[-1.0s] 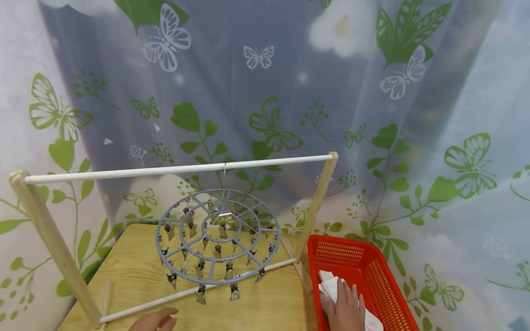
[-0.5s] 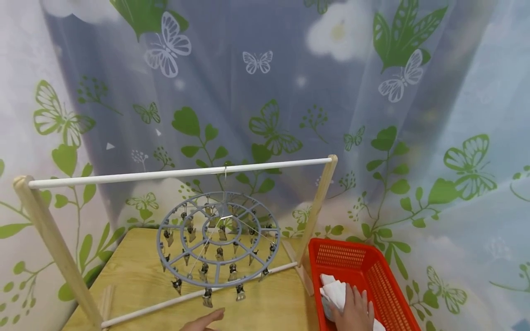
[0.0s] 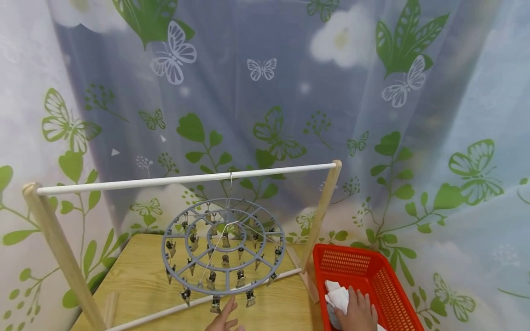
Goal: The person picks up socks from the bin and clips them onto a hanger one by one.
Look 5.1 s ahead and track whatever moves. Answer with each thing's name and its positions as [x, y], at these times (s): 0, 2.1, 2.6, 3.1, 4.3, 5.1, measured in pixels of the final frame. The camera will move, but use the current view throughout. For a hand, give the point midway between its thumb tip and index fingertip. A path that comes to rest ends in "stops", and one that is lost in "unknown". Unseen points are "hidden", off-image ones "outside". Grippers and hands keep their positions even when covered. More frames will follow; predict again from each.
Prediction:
white sock: [340, 300] [335, 292] [335, 297] [336, 301] [334, 291] [284, 314]
left hand: [241, 298] [260, 287] [258, 290] [252, 287] [254, 296] [253, 290]

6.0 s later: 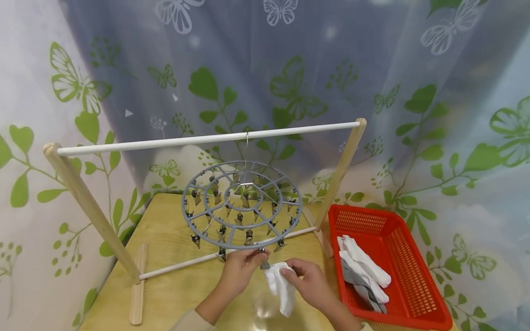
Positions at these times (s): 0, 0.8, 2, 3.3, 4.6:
white sock: [282, 287] [275, 285] [271, 284] [272, 282] [240, 283]
left hand: [269, 248] [267, 243] [265, 244] [267, 244] [235, 250]
right hand: [279, 263] [273, 262] [269, 259] [273, 257] [307, 246]

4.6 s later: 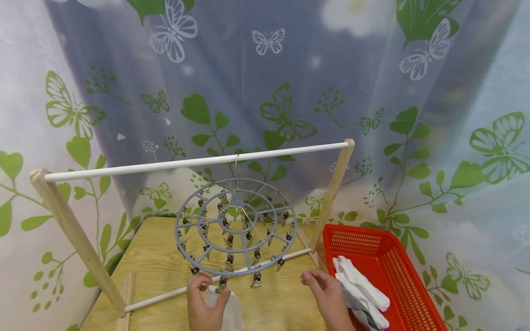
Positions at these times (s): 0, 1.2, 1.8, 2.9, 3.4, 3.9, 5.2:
white sock: [230, 311] [201, 296] stops
white sock: [359, 282] [359, 282] [359, 282] [344, 270] [345, 272] [346, 274] [349, 266]
left hand: [225, 274] [240, 268] [242, 276] [249, 281] stops
right hand: [301, 267] [349, 252] [349, 249] [337, 265] [339, 268] [344, 263] [351, 241]

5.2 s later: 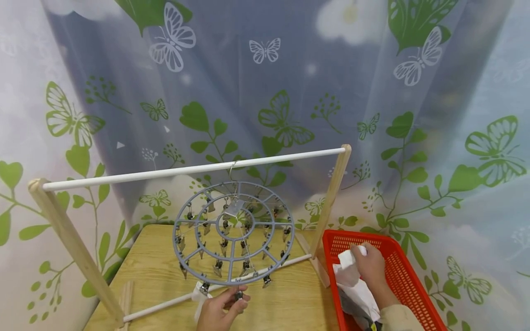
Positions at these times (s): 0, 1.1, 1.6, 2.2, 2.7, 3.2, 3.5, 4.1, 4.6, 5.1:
white sock: [348, 270] [323, 285] [292, 309] [281, 315] [267, 320] [263, 321] [262, 319] stops
right hand: [351, 246] [308, 262] [292, 278] [276, 290] [266, 298] [260, 300] [259, 299] [257, 300] [255, 297] [256, 292]

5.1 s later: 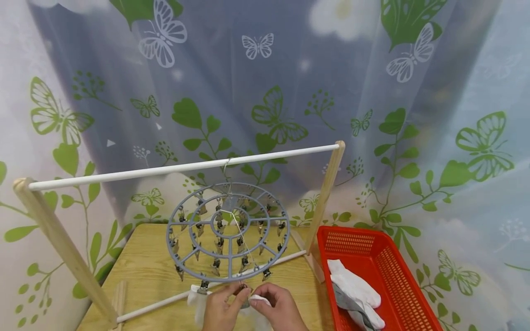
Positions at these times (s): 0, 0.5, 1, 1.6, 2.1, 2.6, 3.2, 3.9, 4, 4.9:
white sock: [254, 315] [254, 312] [248, 309] [234, 307] [199, 299] stops
left hand: [249, 281] [249, 276] [247, 278] [233, 274] [216, 288] [236, 281] [232, 274] [234, 277] [235, 278] [238, 281]
right hand: [251, 290] [255, 290] [261, 289] [275, 284] [282, 282] [289, 277] [300, 268] [336, 250] [338, 250] [340, 248]

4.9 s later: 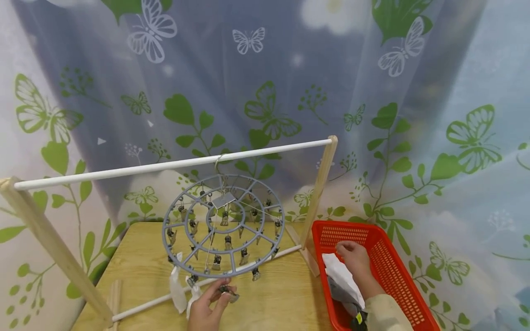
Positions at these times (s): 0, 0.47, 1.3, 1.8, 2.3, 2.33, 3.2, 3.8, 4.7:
gray sock: [343, 295] [343, 295] [343, 295] [341, 296] [346, 292] [346, 291] [337, 267] [322, 260] [305, 275]
right hand: [334, 243] [325, 262] unknown

